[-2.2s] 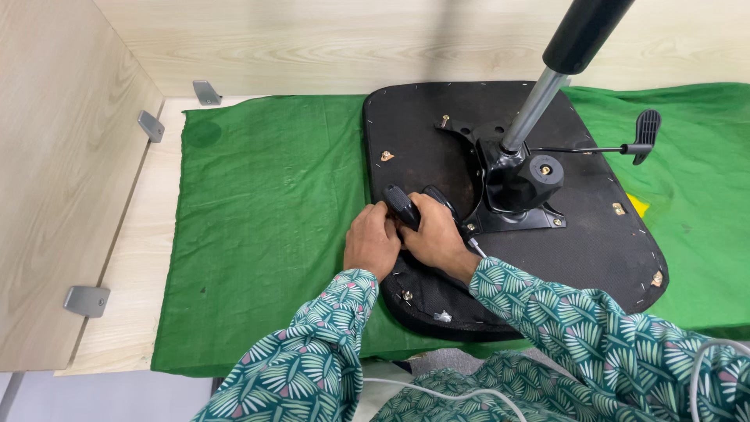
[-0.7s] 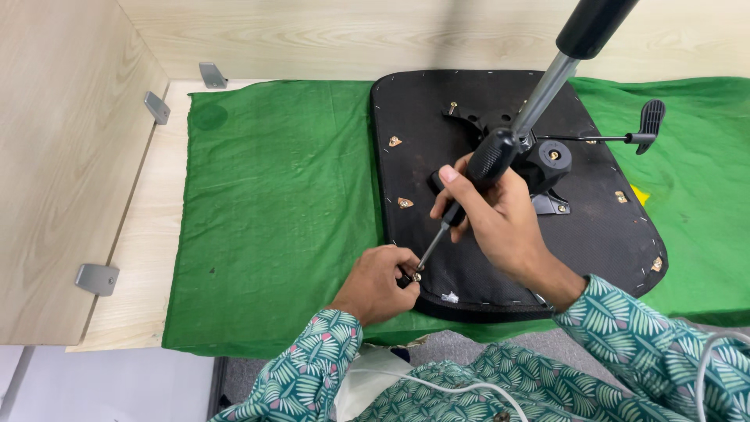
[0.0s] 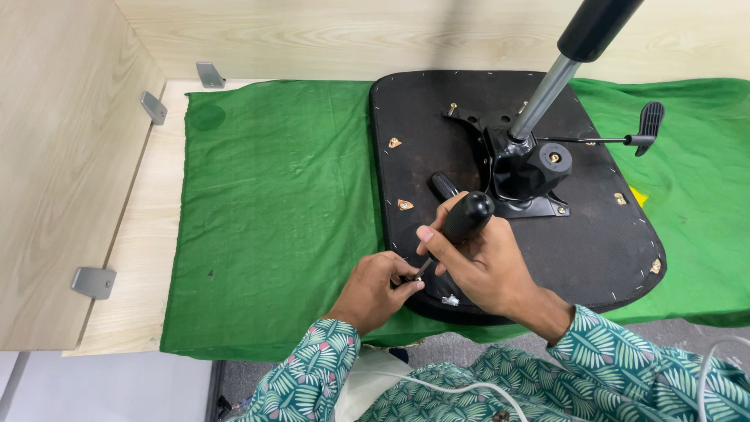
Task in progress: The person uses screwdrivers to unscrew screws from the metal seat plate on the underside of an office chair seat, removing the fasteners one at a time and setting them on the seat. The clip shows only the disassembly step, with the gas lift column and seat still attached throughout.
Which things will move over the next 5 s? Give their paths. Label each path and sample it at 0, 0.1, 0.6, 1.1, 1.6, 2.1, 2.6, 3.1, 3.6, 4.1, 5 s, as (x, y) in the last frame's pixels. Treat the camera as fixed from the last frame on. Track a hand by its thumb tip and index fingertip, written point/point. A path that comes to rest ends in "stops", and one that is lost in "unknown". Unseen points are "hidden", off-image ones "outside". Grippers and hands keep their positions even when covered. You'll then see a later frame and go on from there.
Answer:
black-handled screwdriver: (452, 234) (453, 236) (445, 237) (449, 232) (443, 229) (454, 226) (480, 178) (442, 157) (410, 159) (411, 148) (413, 145)
left hand: (421, 286)/(419, 275) (422, 287)/(419, 275) (422, 290)/(417, 278) (422, 289)/(418, 276) (424, 293)/(417, 281) (422, 292)/(415, 281) (420, 256)/(407, 259) (404, 209)/(400, 205) stops
right hand: (426, 236)/(434, 230) (425, 236)/(436, 231) (417, 254)/(427, 234) (431, 252)/(420, 237) (431, 258)/(429, 227) (433, 242)/(435, 244) (470, 167)/(469, 168) (427, 154)/(431, 153) (399, 175)/(407, 160) (390, 166)/(397, 143) (400, 173)/(406, 149)

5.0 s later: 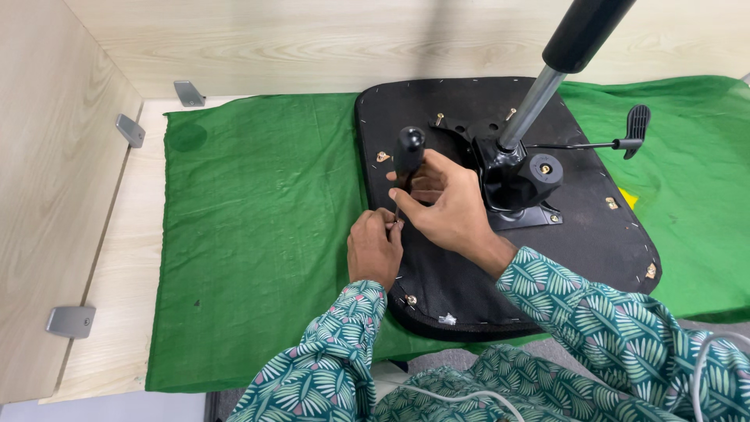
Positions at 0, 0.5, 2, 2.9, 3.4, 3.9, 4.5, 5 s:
black-handled screwdriver: (407, 165) (452, 148) (418, 222) (474, 206) (477, 251) (452, 270) (441, 279) (444, 267)
left hand: (399, 222)/(392, 223) (399, 225)/(395, 219) (399, 225)/(390, 220) (418, 302)/(417, 287) (424, 300)/(419, 289) (420, 305)/(414, 292) (421, 306)/(416, 289) (421, 292)/(403, 287)
right hand: (396, 195)/(399, 170) (431, 160)/(437, 158) (409, 233)/(409, 225) (466, 208)/(461, 208) (450, 243)/(468, 267) (414, 261)/(424, 291) (404, 289)/(430, 283) (425, 289)/(418, 270)

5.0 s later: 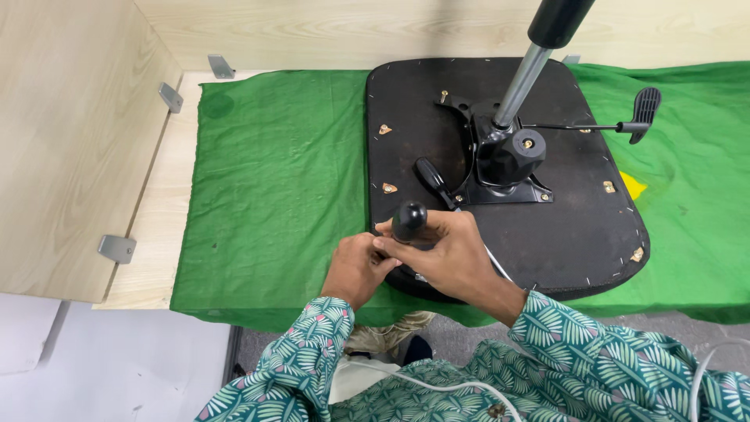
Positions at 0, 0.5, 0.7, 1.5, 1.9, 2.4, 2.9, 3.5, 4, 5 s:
black-handled screwdriver: (405, 229) (397, 211) (396, 207) (420, 199) (407, 248) (418, 209) (417, 207) (415, 218) (415, 218) (399, 219)
right hand: (383, 246)/(383, 230) (381, 232)/(374, 219) (380, 230)/(383, 224) (401, 211)/(401, 212) (394, 257)/(399, 256) (397, 221)/(399, 219) (400, 203)/(405, 206) (385, 227)/(396, 220) (387, 230)/(395, 219) (385, 242)/(383, 212)

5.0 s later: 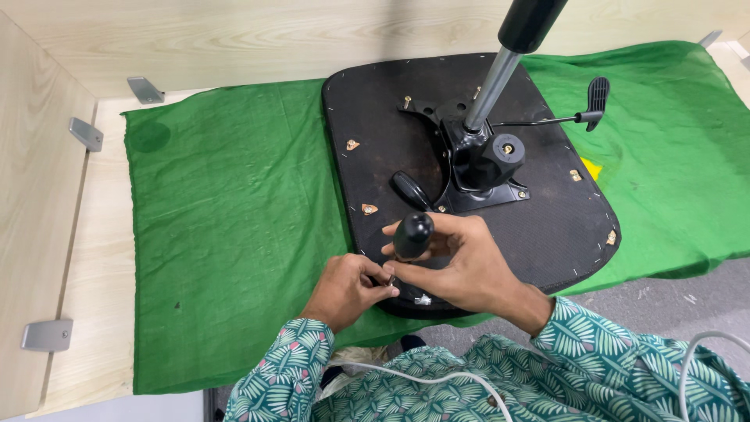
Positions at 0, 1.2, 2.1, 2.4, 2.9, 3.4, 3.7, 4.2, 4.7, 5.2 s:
black-handled screwdriver: (408, 243) (406, 263) (402, 219) (406, 235) (406, 232) (411, 235) (411, 243) (434, 214) (409, 265) (408, 264)
right hand: (397, 271)/(388, 237) (396, 278)/(402, 274) (389, 234)/(391, 220) (389, 253)/(393, 233) (389, 256)/(395, 232) (401, 262)/(390, 237) (394, 271)/(396, 242) (414, 239)/(415, 229) (398, 282)/(404, 273) (389, 284)/(405, 275)

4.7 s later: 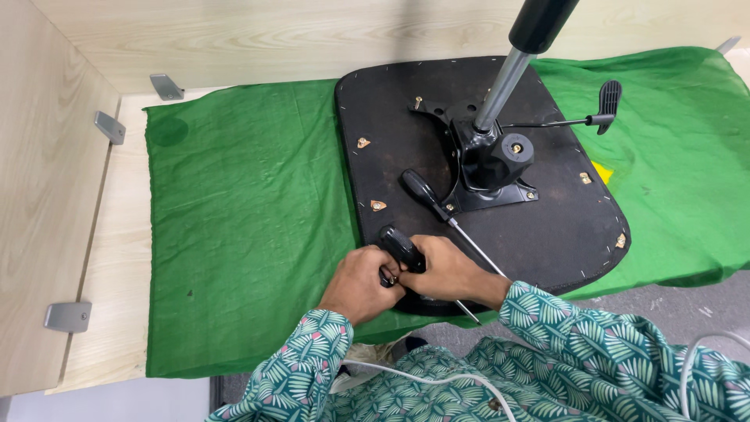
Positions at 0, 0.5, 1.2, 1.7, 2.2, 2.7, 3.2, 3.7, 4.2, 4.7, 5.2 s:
black-handled screwdriver: (414, 261) (413, 261) (408, 257) (406, 257) (414, 232) (428, 205) (435, 234) (421, 260) (420, 250) (426, 238) (437, 220)
right hand: (403, 278)/(409, 270) (393, 280)/(409, 271) (390, 277)/(408, 271) (391, 277)/(407, 268) (404, 246)/(405, 237) (412, 219)/(412, 202) (417, 252)/(415, 232) (396, 283)/(401, 268) (405, 276)/(393, 261) (404, 264)/(411, 239) (420, 241)/(416, 233)

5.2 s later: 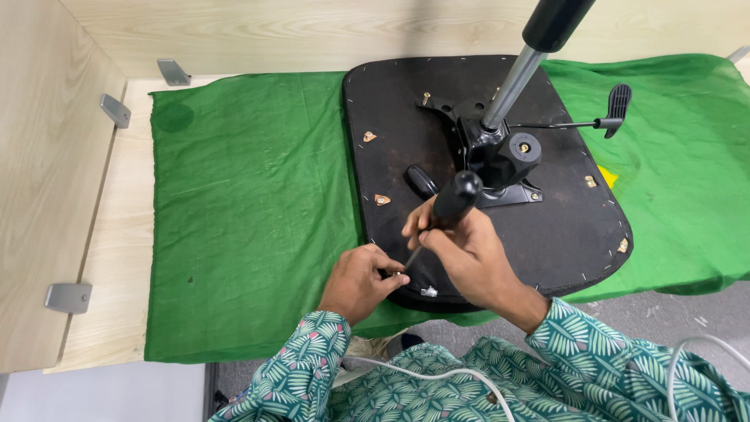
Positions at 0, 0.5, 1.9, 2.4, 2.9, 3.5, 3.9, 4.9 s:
black-handled screwdriver: (443, 215) (413, 237) (399, 161) (385, 156) (390, 154) (413, 149) (404, 192) (397, 201)
left hand: (405, 281)/(401, 269) (390, 240)/(380, 216) (382, 201)/(375, 200) stops
right hand: (425, 235)/(421, 227) (400, 256)/(408, 252) (379, 173)/(384, 160) (376, 176)/(379, 150) (378, 172)/(392, 152) (398, 163)/(402, 164) (394, 198)/(397, 200) (394, 211)/(390, 205)

